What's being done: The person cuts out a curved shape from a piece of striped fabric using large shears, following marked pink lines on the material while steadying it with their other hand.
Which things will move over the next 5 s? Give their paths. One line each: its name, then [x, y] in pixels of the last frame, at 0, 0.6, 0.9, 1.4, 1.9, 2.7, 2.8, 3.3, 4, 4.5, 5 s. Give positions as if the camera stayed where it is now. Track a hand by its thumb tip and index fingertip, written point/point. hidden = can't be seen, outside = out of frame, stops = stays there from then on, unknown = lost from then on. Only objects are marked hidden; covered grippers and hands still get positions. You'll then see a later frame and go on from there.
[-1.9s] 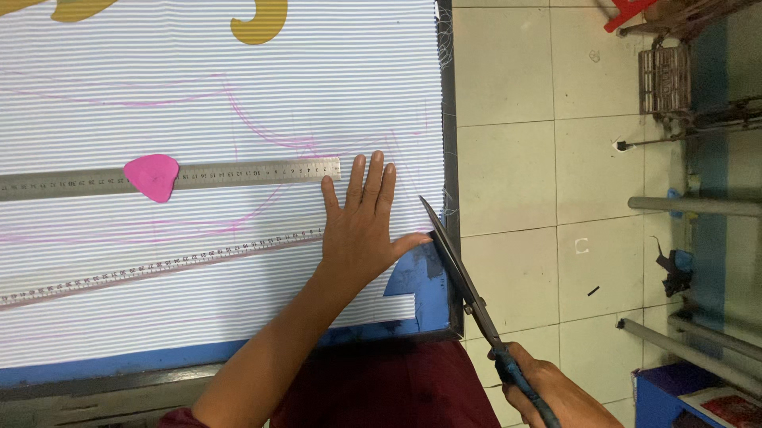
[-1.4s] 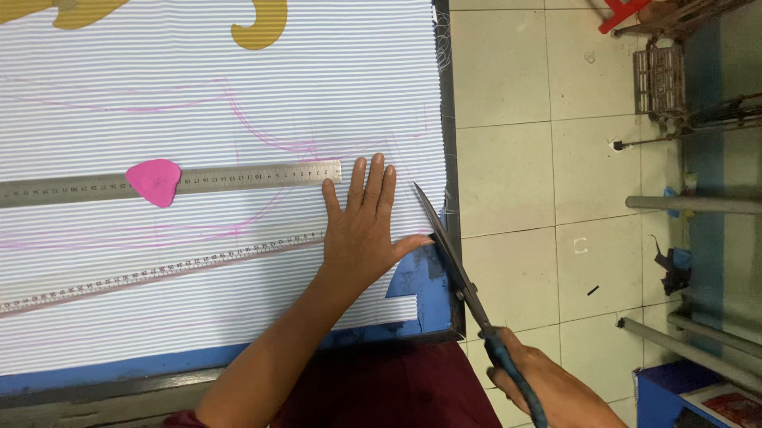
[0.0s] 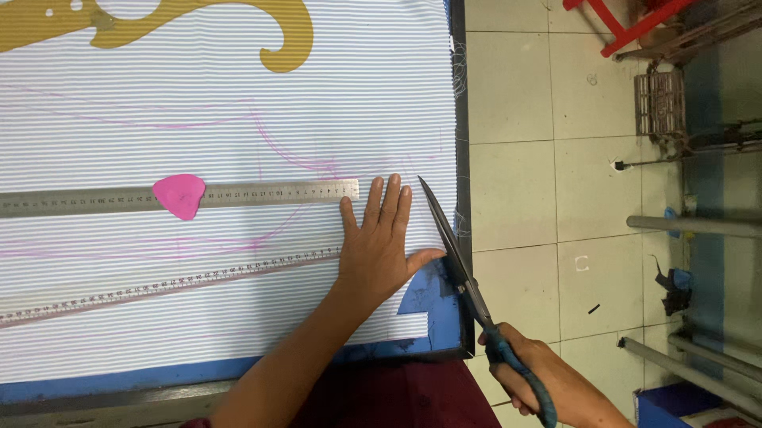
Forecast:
large shears with blue handles: [472, 289] [464, 271] [459, 262] [460, 260] [460, 261] [464, 263] [460, 262] [458, 267] [501, 255] [515, 161] [492, 123]
long steel ruler: [133, 200] [133, 200] [133, 200] [133, 200] [133, 200] [85, 200] [86, 200] [73, 211] [100, 209] stops
pink tailor's chalk: [180, 195] [180, 195] [180, 195] [180, 195] [180, 195] [192, 193] [193, 194] [157, 206] [138, 206] stops
left hand: [445, 255]/[407, 189] [443, 253]/[407, 188] [443, 252]/[408, 189] [441, 251]/[407, 189] [392, 238]/[355, 184] [358, 199]/[347, 179] [362, 194]/[346, 181] [339, 203]/[326, 188] [445, 253]/[419, 205] [474, 220]/[419, 176] [482, 222]/[418, 174]
right hand: [490, 360]/[477, 352] [483, 338]/[469, 327] [478, 330]/[476, 326] [479, 328]/[467, 316] [481, 328]/[469, 317] [477, 329]/[467, 316] [474, 332]/[464, 318] [473, 339]/[460, 325] [553, 329]/[521, 313] [596, 165]/[552, 182] [574, 113]/[542, 133]

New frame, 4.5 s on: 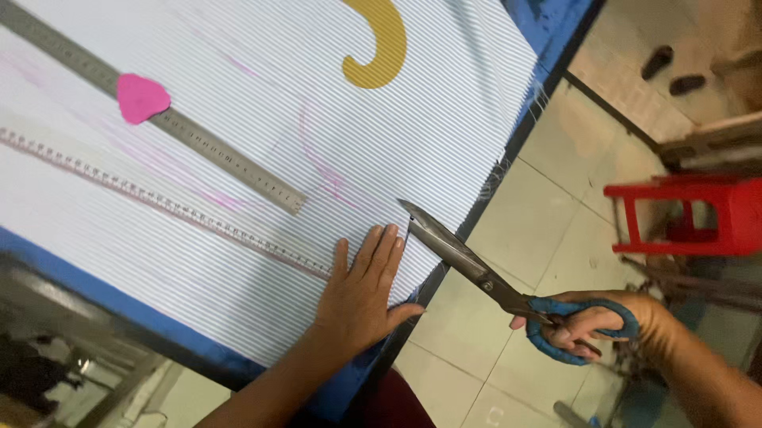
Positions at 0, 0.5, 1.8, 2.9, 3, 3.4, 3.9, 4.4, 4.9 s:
large shears with blue handles: [491, 284] [492, 239] [502, 228] [476, 228] [473, 227] [473, 231] stops
right hand: [555, 336]/[511, 324] [563, 279]/[527, 276] [591, 253]/[554, 252] [547, 267]/[525, 259] [544, 265]/[522, 255] [541, 272]/[522, 271] [534, 274]/[510, 264] [535, 274]/[508, 264] [538, 275]/[514, 268]

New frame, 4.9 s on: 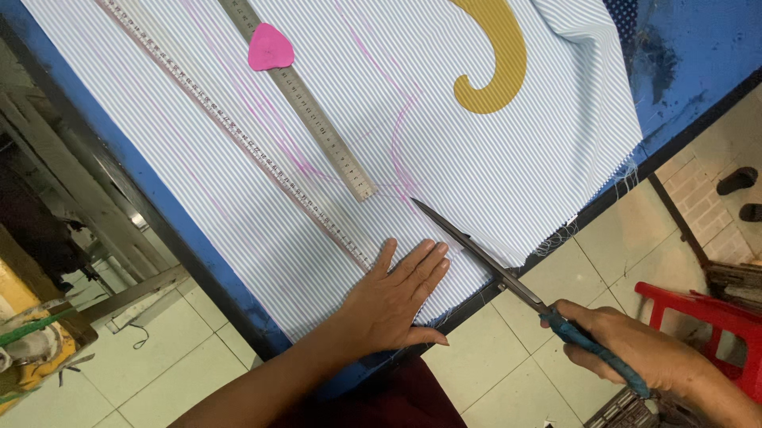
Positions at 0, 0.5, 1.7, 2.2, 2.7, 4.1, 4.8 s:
large shears with blue handles: [510, 282] [514, 332] [449, 374] [447, 371] [449, 374] [450, 397] outside
long steel ruler: [248, 21] [248, 21] [248, 21] outside outside [220, 16] [220, 16]
pink tailor's chalk: [270, 49] [270, 49] [270, 49] [253, 41] outside outside outside
clear plastic ruler: [231, 126] [231, 126] [124, 46] [123, 29] [134, 14] [191, 65] [191, 65]
left hand: [447, 346]/[448, 261] [398, 261]/[390, 194] [294, 299]/[344, 253] [338, 237]/[366, 194] [304, 204]/[336, 150] [383, 324]/[424, 284] [389, 237]/[395, 221]
right hand: [566, 347]/[542, 332] [565, 423]/[531, 399] outside outside outside outside outside

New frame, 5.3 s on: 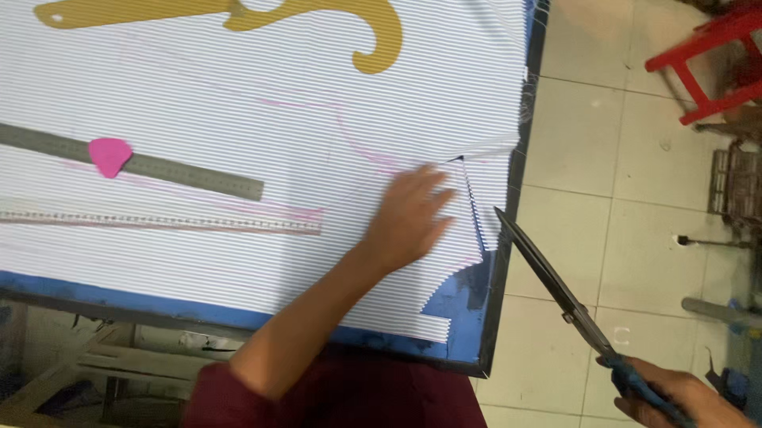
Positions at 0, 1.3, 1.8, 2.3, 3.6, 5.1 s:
large shears with blue handles: [577, 314] [518, 297] [465, 279] [414, 261] [317, 169] [527, 293]
long steel ruler: [77, 151] [31, 148] outside outside outside outside
pink tailor's chalk: [109, 156] [106, 157] [92, 162] [99, 78] outside outside
left hand: [451, 219]/[455, 193] [227, 200]/[247, 188] [229, 201]/[240, 188] [239, 100]/[251, 84] [231, 115]/[223, 82] [383, 255]/[383, 242]
right hand: [620, 396]/[596, 372] [551, 371]/[530, 346] unknown

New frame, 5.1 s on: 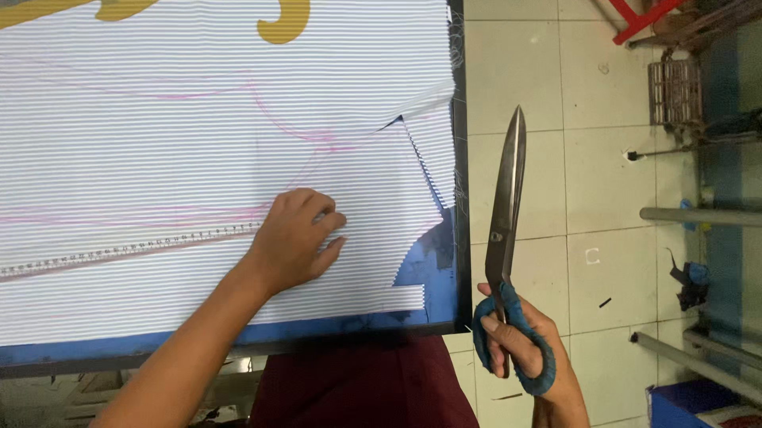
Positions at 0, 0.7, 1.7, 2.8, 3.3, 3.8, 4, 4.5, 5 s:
large shears with blue handles: [500, 240] [468, 243] [437, 226] [370, 241] [368, 243] [367, 241] [370, 243] [451, 180] [449, 140]
left hand: [348, 236]/[345, 222] [398, 229]/[399, 207] [367, 214]/[367, 209] [279, 224]/[299, 211] [278, 222]/[298, 210] [279, 222]/[301, 209] [285, 218]/[302, 202] [390, 217]/[399, 207] [361, 187]/[316, 143]
right hand: [486, 321]/[477, 283] [465, 325]/[453, 287] [445, 308]/[431, 275] [371, 319]/[376, 313] [367, 320]/[366, 303] [364, 318]/[365, 304] [370, 323]/[369, 301] [522, 221]/[484, 211] [530, 148]/[491, 138]

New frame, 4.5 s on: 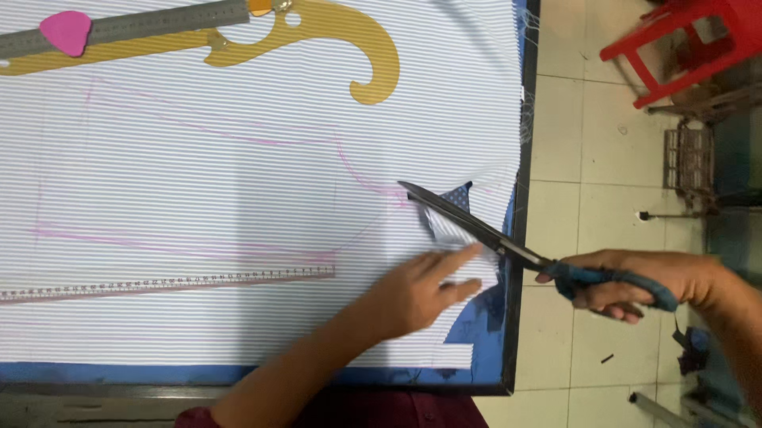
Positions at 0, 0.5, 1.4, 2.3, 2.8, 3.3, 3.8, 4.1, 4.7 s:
large shears with blue handles: [508, 248] [502, 204] [501, 195] [508, 198] [489, 205] [469, 216] [455, 238] [434, 246] [403, 247]
left hand: [460, 285]/[471, 278] [425, 247]/[390, 202] [423, 243]/[387, 198] [425, 243]/[388, 197] [425, 242]/[387, 196] [426, 243]/[386, 196] [353, 197]/[330, 154] [356, 202]/[335, 156] [356, 205]/[337, 156]
right hand: [581, 302]/[538, 283] [584, 226]/[543, 209] [587, 210]/[545, 194] [591, 224]/[561, 211] [569, 234]/[537, 214] [539, 263]/[514, 245] [504, 301]/[497, 289] [472, 317]/[464, 299] [415, 324]/[404, 316]

